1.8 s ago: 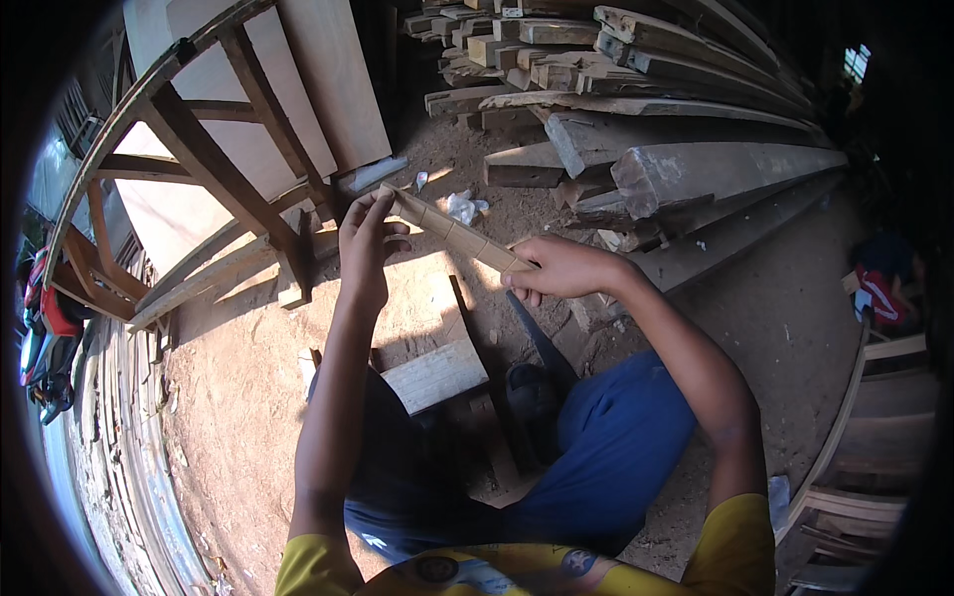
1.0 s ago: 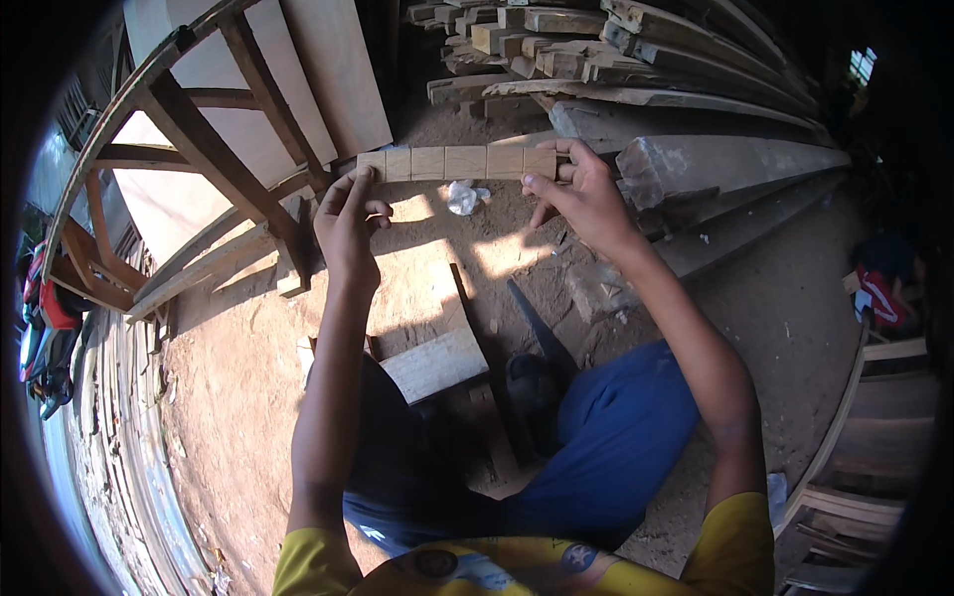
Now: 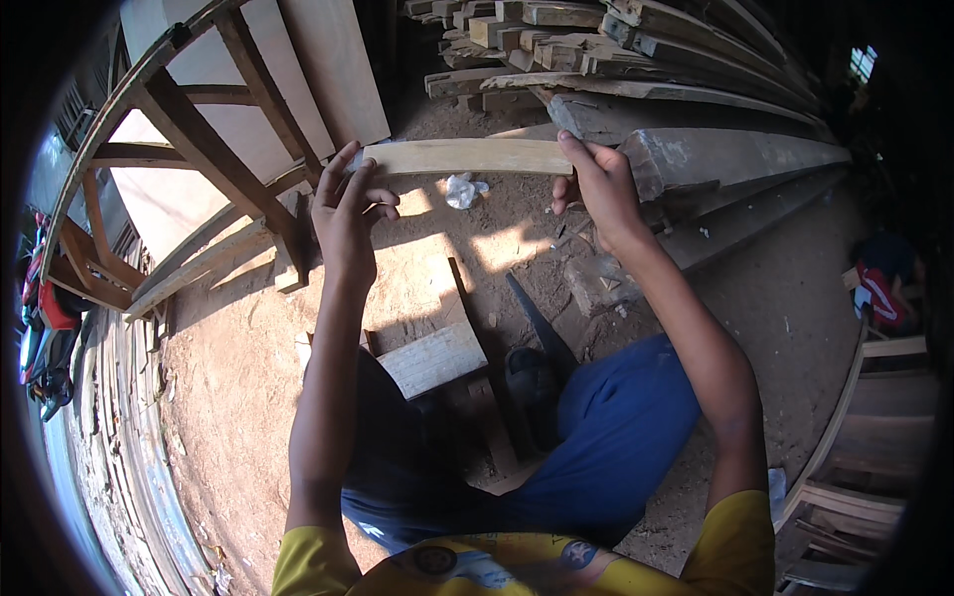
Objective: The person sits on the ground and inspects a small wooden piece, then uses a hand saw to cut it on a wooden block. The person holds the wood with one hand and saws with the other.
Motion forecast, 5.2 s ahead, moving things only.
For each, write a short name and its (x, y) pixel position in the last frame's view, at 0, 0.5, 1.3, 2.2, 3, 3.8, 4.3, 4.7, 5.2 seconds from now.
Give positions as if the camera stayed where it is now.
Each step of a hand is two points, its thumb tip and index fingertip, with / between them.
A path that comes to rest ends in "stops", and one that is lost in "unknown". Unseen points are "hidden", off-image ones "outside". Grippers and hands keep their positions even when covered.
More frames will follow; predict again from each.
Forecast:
wooden strip with saw kerfs: (464, 155) (461, 141) (468, 140) (458, 153) (455, 146) (431, 161) (481, 170) (442, 179) (428, 191)
left hand: (368, 164)/(366, 151) (363, 163)/(368, 159) (369, 164)/(370, 152) (353, 166)/(357, 157) (359, 166)/(362, 171) (325, 177)/(334, 177) (308, 481)/(319, 475) (328, 526)/(348, 520) (364, 547)/(369, 533)
right hand: (561, 135)/(546, 156) (568, 132)/(548, 148) (578, 123)/(573, 167) (555, 160)/(537, 140) (558, 141)/(544, 157) (512, 179)/(513, 148) (530, 168)/(531, 138) (494, 158)/(493, 133) (474, 164)/(473, 137)

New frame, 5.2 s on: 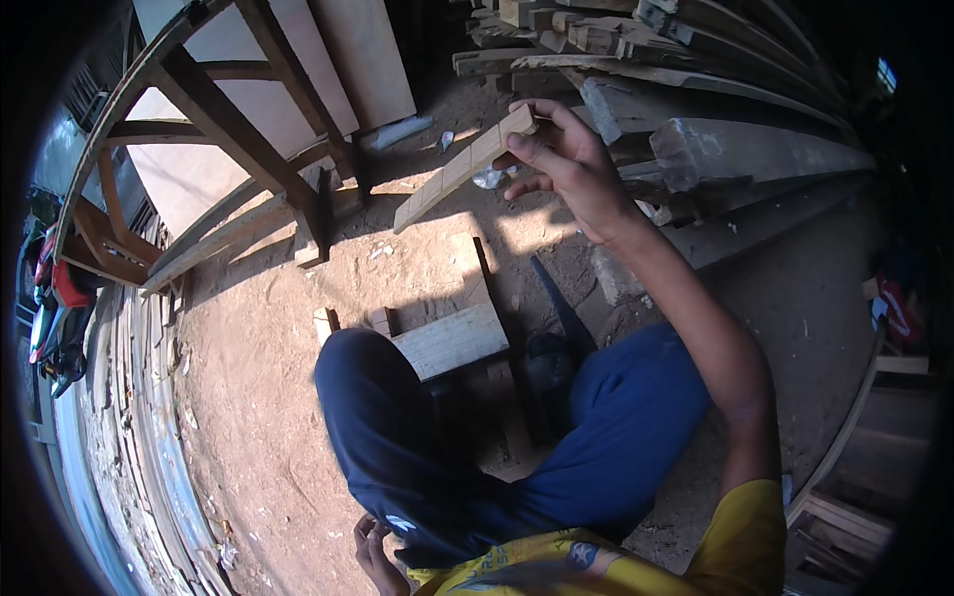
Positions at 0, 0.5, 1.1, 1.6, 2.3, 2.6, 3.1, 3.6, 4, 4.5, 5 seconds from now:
wooden strip with saw kerfs: (461, 167) (471, 165) (479, 164) (475, 163) (478, 164) (474, 168) (476, 165) (484, 164) (480, 165) stops
left hand: (372, 527)/(379, 513) (361, 513)/(375, 505) (368, 511)/(380, 507) (363, 510)/(363, 497) (364, 497)/(365, 489) (370, 493)/(363, 486) (369, 492)/(364, 482) (364, 492)/(364, 488) stops
right hand: (510, 141)/(509, 114) (522, 138)/(521, 114) (526, 141)/(525, 114) (523, 136)/(522, 113) (533, 127)/(525, 111) (528, 131)/(522, 115) (530, 130)/(524, 114) (537, 129)/(530, 115) (531, 128)/(525, 113) stops

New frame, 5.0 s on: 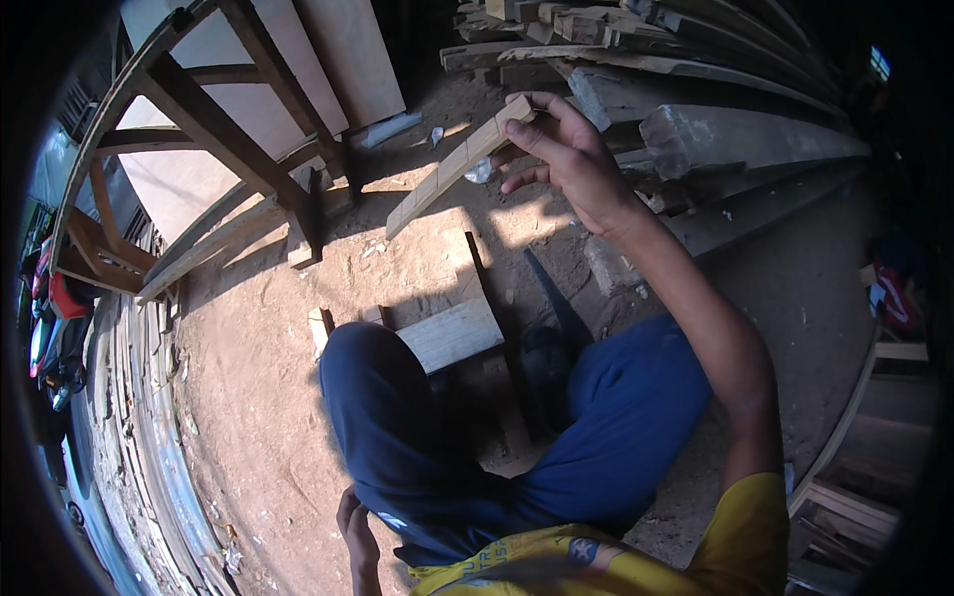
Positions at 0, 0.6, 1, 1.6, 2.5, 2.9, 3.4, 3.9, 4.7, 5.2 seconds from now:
wooden strip with saw kerfs: (456, 162) (453, 154) (459, 129) (460, 136) (425, 201) (418, 190) (420, 188) (424, 191) (440, 166) (422, 178)
left hand: (364, 501)/(369, 486) (256, 403)/(269, 393) (325, 149)/(357, 148) (366, 165)/(381, 159) (333, 227)/(338, 212) (347, 228)/(340, 202) (321, 224)/(346, 225) (321, 224)/(346, 228) (386, 487)/(343, 470) (379, 498)/(352, 490)
right hand: (511, 122)/(505, 107) (524, 114)/(513, 106) (543, 96)/(535, 89) (534, 117)/(529, 109) (499, 196)/(497, 167) (501, 169)/(501, 165) (512, 146)/(508, 175) (518, 145)/(508, 172) (521, 127)/(508, 126) (492, 129)/(480, 128)

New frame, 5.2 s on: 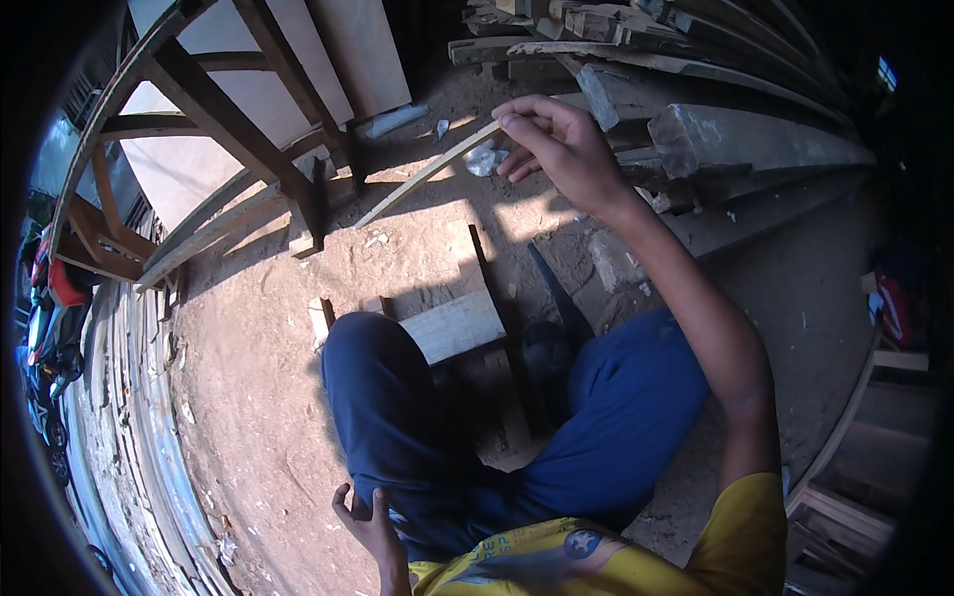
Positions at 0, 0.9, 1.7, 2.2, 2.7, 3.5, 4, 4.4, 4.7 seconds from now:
wooden strip with saw kerfs: (432, 167) (448, 165) (444, 166) (446, 165) (443, 165) (445, 163) (464, 166) (459, 119) (491, 147)
left hand: (378, 490)/(350, 481) (390, 497)/(371, 498) (399, 515)/(372, 485) (434, 509)/(364, 482) (438, 504)/(371, 488) (332, 494)/(360, 490) (261, 435)/(290, 434) (335, 122)/(356, 117) (395, 143)/(426, 143)
right hand: (506, 120)/(492, 119) (521, 119)/(510, 118) (519, 118)/(508, 117) (524, 116)/(513, 115) (517, 117)/(506, 116) (545, 101)/(519, 103) (534, 117)/(524, 119) (582, 114)/(563, 86) (591, 133)/(577, 110)

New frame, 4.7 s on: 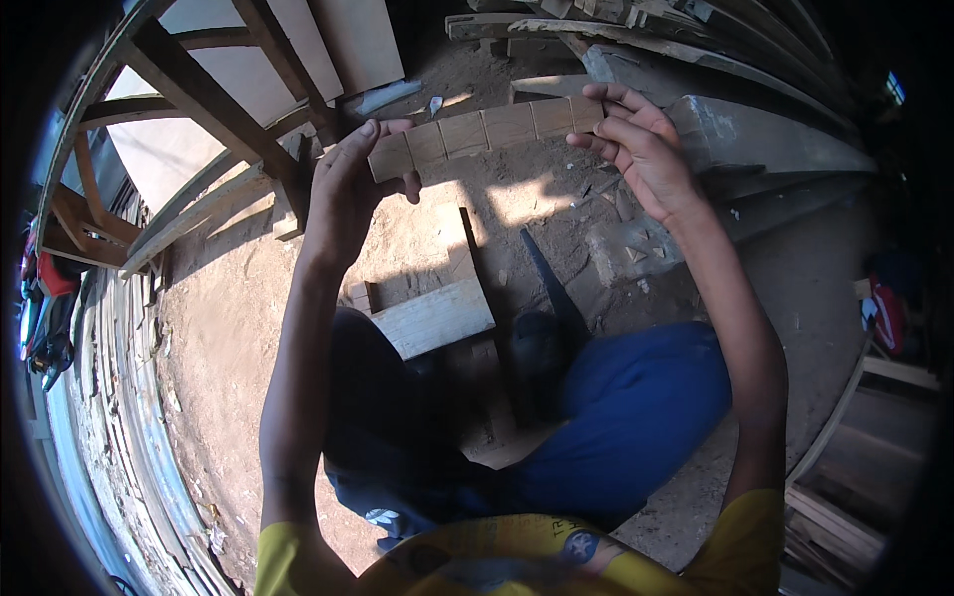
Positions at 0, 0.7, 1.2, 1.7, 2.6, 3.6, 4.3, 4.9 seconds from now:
wooden strip with saw kerfs: (483, 130) (466, 125) (466, 119) (467, 120) (465, 118) (443, 106) (461, 112) (461, 117)
left hand: (372, 124)/(409, 124) (366, 138)/(380, 133) (362, 139)/(375, 121) (370, 139)/(372, 120) (361, 139)/(370, 120) (340, 144)/(350, 135) (344, 139)/(359, 131) (337, 132)/(363, 138)
right hand: (597, 118)/(583, 91) (578, 126)/(560, 104) (577, 125)/(561, 108) (572, 133)/(560, 113) (573, 125)/(561, 106) (589, 130)/(571, 93) (576, 109)/(565, 105) (577, 111)/(565, 113)

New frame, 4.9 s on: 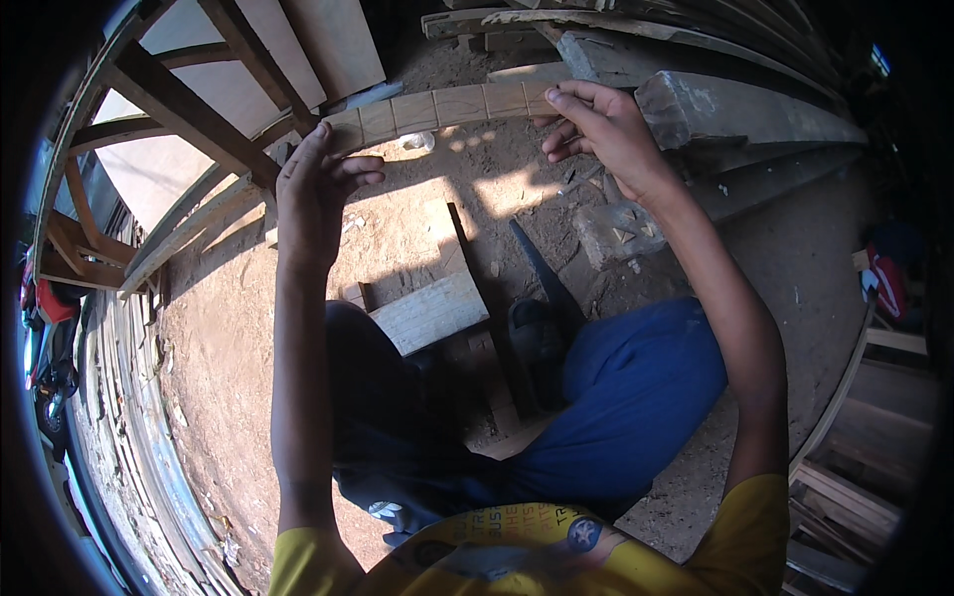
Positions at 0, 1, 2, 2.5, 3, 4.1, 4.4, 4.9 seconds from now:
right hand: (552, 94)/(541, 99) (549, 93)/(542, 93) (549, 94)/(542, 98) (547, 96)/(538, 100) (547, 95)/(538, 100) (543, 115)/(528, 95) stops

